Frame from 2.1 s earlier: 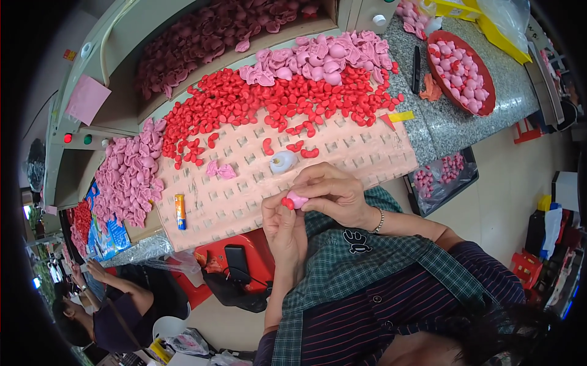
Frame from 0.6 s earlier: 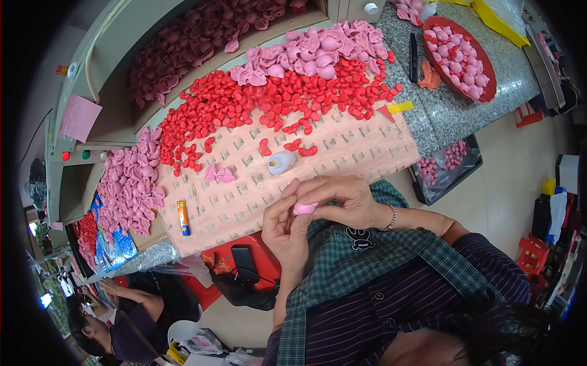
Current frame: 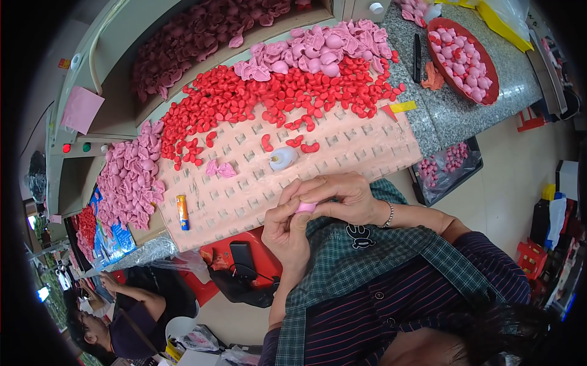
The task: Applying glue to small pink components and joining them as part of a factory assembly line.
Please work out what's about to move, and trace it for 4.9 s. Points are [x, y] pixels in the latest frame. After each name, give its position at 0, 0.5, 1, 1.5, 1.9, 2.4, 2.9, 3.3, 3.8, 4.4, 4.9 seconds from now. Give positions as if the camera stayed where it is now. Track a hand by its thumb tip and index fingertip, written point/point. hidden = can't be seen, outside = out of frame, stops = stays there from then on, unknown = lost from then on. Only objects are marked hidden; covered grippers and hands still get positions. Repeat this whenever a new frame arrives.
round pink toy with red feet: [306, 208] [307, 208] [311, 203] [311, 196] [309, 196] [307, 192] [320, 176] [460, 90] hidden hidden hidden
left hand: [304, 210]/[295, 201] [306, 224]/[296, 206] [312, 214]/[300, 203] [313, 207]/[302, 199] [316, 205]/[298, 192] [296, 202]/[294, 186] [301, 193]/[299, 177] [291, 198]/[285, 184] [287, 194]/[283, 182] [264, 194]/[261, 184] [243, 169]/[235, 162]
right hand: [312, 214]/[303, 201] [316, 214]/[304, 201] [322, 211]/[312, 192] [319, 205]/[308, 185] [319, 193]/[300, 180] [311, 205]/[303, 185] [319, 190]/[315, 166] [454, 97]/[461, 88] [464, 94]/[473, 86] [349, 129]/[345, 121] [319, 74]/[312, 60]

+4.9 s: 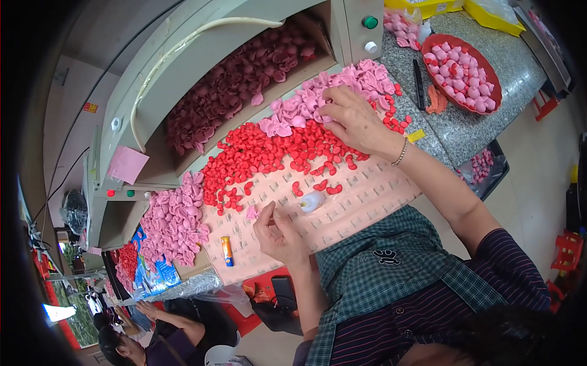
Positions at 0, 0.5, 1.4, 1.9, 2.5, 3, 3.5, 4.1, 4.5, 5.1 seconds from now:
pink plastic half shell: hidden hidden [361, 203] [343, 227] [341, 228] [344, 226] [352, 226] [407, 211] [465, 181] [467, 181]
curved red plastic piece: [296, 189] [296, 189] [297, 213] [333, 229] [330, 231] [330, 233] [340, 234] [389, 213] [451, 174] [456, 175]
slim black utility knife: [419, 84] [419, 84] [419, 84] [419, 84] [419, 84] [419, 84] [419, 84] [419, 84] [419, 84] [406, 77]
left hand: [278, 212]/[270, 206] [286, 214]/[281, 204] [297, 215]/[290, 209] [331, 236]/[323, 221] [328, 237]/[322, 220] [323, 239]/[327, 229] [330, 241]/[333, 237] [369, 245]/[371, 241] [419, 95]/[412, 90] [404, 90]/[393, 88]
right hand: [331, 122]/[323, 111] [359, 146]/[346, 138] [365, 204]/[352, 195] [347, 228]/[337, 222] [343, 234]/[335, 225] [342, 234]/[333, 225] [342, 241]/[335, 230] [392, 218]/[383, 207] [456, 180]/[453, 165] [462, 180]/[454, 165]

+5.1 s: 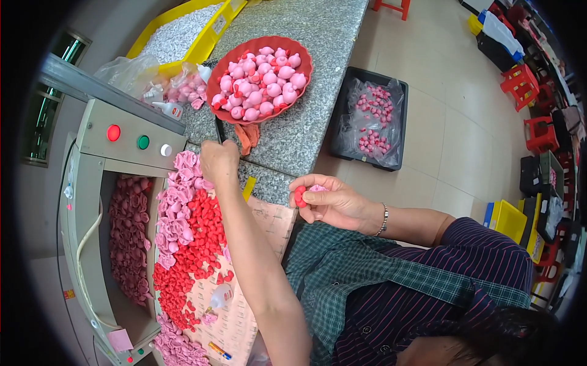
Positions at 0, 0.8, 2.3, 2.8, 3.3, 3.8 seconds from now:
pink plastic half shell: [317, 188] [309, 199] [273, 276] [275, 291] [268, 294] [264, 298]
curved red plastic piece: [299, 197] [291, 209] [271, 294] [273, 295] [265, 299] [262, 301]
slim black utility knife: [220, 132] [224, 129] [215, 160] stops
left hand: [225, 146]/[219, 150] [229, 138]/[219, 145] [273, 296]/[266, 291] [274, 300]/[265, 290] [266, 304]/[260, 295] [262, 306]/[253, 297]
right hand: [309, 195]/[292, 188] [300, 207]/[283, 199] [269, 285]/[262, 285] [278, 295]/[273, 291] [272, 297]/[268, 292] [270, 304]/[263, 298]

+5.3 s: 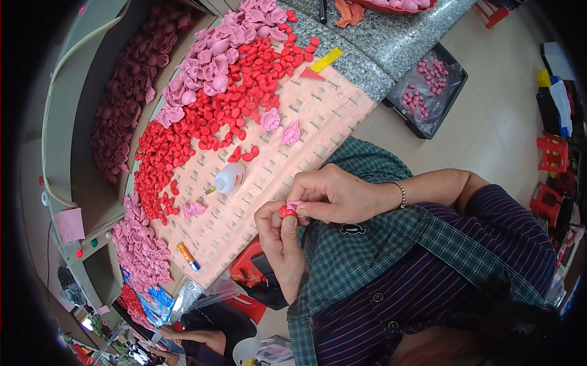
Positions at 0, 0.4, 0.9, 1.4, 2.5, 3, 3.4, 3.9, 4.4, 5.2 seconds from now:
pink plastic half shell: [294, 205] [294, 203] [294, 198] [291, 191] [306, 196] [315, 185] [301, 188] [294, 195] [289, 194] [293, 179]
curved red plastic piece: [288, 211] [284, 208] [285, 203] [287, 200] [291, 194] [302, 183] [300, 190] [298, 203] [292, 201] [296, 192]
left hand: [292, 213]/[284, 203] [288, 210]/[280, 201] [289, 206]/[288, 197] [283, 202]/[279, 190] [299, 203]/[274, 190] [307, 191]/[294, 179] [309, 197]/[289, 186] [301, 203]/[294, 198] [293, 204]/[288, 197] [272, 211]/[266, 202]
right hand: [301, 212]/[297, 210] [301, 209]/[291, 204] [299, 203]/[289, 197] [296, 192]/[287, 192] [296, 186]/[277, 184] [309, 178]/[296, 196] [297, 172]/[287, 180] [299, 188]/[294, 189] [295, 193]/[286, 192] [302, 187]/[279, 174]

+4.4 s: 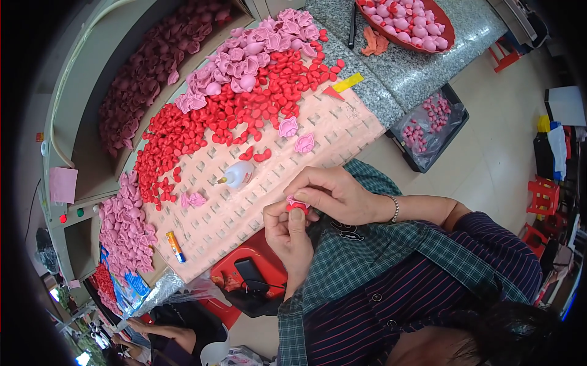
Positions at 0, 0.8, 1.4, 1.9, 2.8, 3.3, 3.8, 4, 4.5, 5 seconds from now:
pink plastic half shell: [294, 199] [302, 185] [294, 175] [294, 166] [282, 170] [280, 172] stops
curved red plastic piece: [296, 207] [303, 198] [299, 186] [297, 175] [287, 181] [287, 183] stops
white glue bottle with yellow nozzle: [238, 174] [238, 174] [237, 175] [249, 209] [246, 220] stops
left hand: [297, 209]/[292, 203] [274, 213]/[269, 205] [252, 176]/[224, 173] [253, 224]/[241, 193] [245, 218]/[236, 205] [247, 217]/[237, 205] [247, 216]/[239, 203] [244, 215]/[239, 199] [241, 214]/[238, 199] [243, 213]/[237, 204]
right hand: [301, 199]/[293, 197] [310, 194]/[289, 178] [309, 173]/[279, 163] [310, 162]/[282, 156] [296, 167]/[267, 164] [295, 169]/[268, 165] [295, 170]/[268, 165] [294, 171]/[268, 165] [294, 172]/[269, 168] [294, 173]/[270, 171]

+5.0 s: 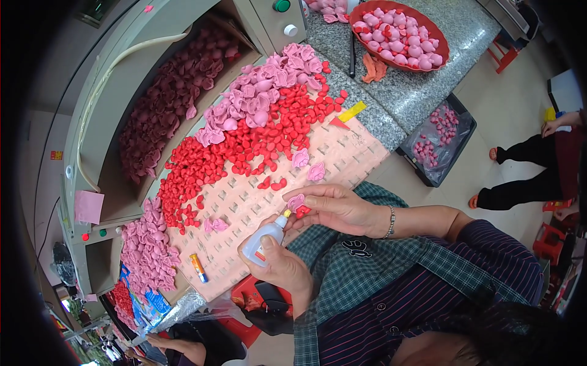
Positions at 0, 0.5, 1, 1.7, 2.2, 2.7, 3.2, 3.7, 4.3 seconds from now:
pink plastic half shell: [295, 201] [296, 203] [296, 206] [288, 214] [234, 262] [237, 256] stops
curved red plastic piece: [303, 211] [303, 213] [305, 213] [295, 222] [242, 265] stops
white glue bottle with yellow nozzle: [263, 242] [262, 243] [262, 245] [242, 287] [206, 324] [187, 314] [187, 313] [188, 315] [188, 310]
left hand: [262, 236]/[257, 228] [261, 236]/[257, 226] [258, 239]/[253, 229] [236, 287]/[234, 280] [196, 322]/[201, 320] [179, 308]/[184, 311] stops
right hand: [308, 199]/[286, 198] [308, 200]/[287, 200] [308, 200]/[287, 202] [296, 209]/[277, 211] [237, 257]/[230, 259] [239, 252]/[232, 254] stops

